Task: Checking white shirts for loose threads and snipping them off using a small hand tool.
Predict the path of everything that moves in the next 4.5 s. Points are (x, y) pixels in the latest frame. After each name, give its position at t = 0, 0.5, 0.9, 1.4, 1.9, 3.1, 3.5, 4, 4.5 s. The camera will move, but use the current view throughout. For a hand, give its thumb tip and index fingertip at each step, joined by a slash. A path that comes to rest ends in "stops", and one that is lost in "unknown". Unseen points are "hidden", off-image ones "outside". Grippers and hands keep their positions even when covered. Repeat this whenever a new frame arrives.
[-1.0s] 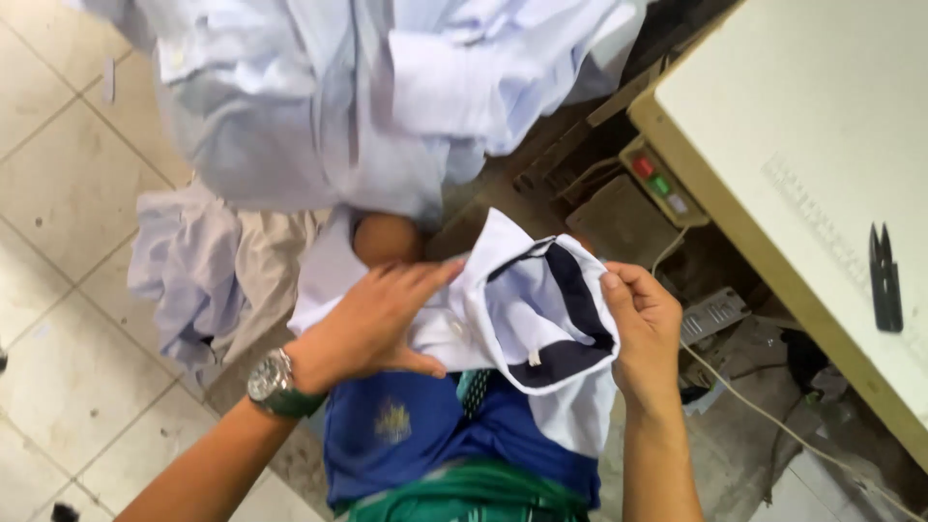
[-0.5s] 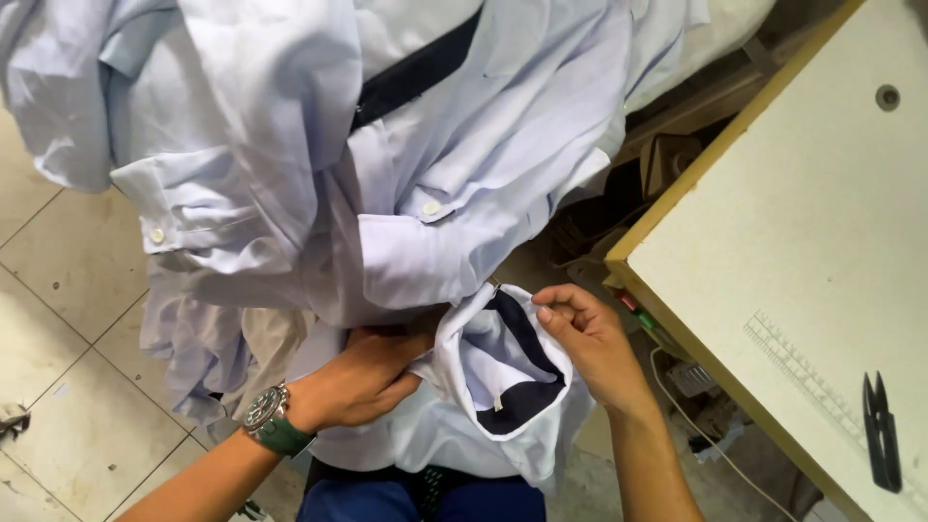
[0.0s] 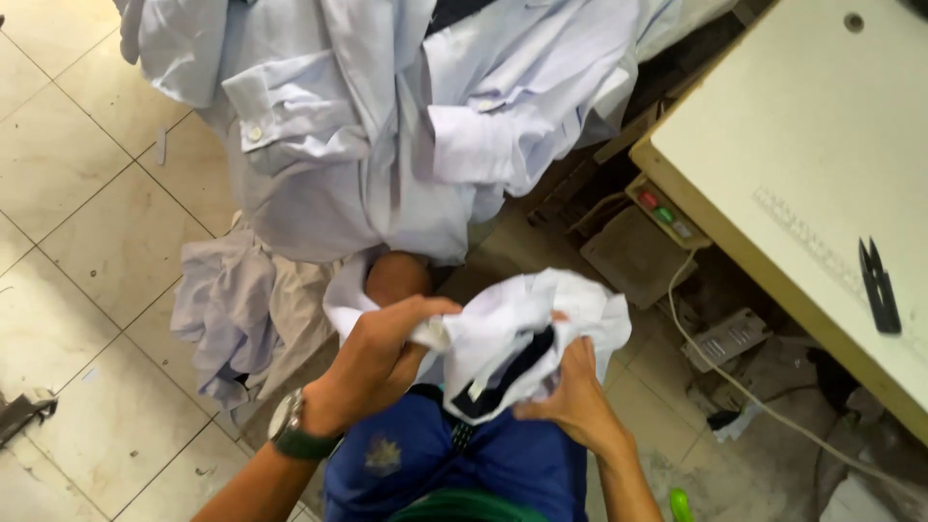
white shirt with navy-lined collar: (500, 345) outside outside (367, 438) (416, 408) (451, 388) (407, 402) (391, 403) (398, 408)
left hand: (421, 341)/(455, 316) outside outside (278, 499)/(281, 475) (232, 390)/(242, 378) (296, 487)/(301, 479) (246, 431)/(246, 436) (213, 489)/(219, 481) outside
right hand: (517, 402)/(555, 311) (508, 427)/(550, 380) (466, 370)/(492, 321) (396, 329)/(400, 307) (602, 404)/(597, 406) (724, 363)/(720, 362) (466, 466)/(471, 421) outside (534, 463)/(529, 405)

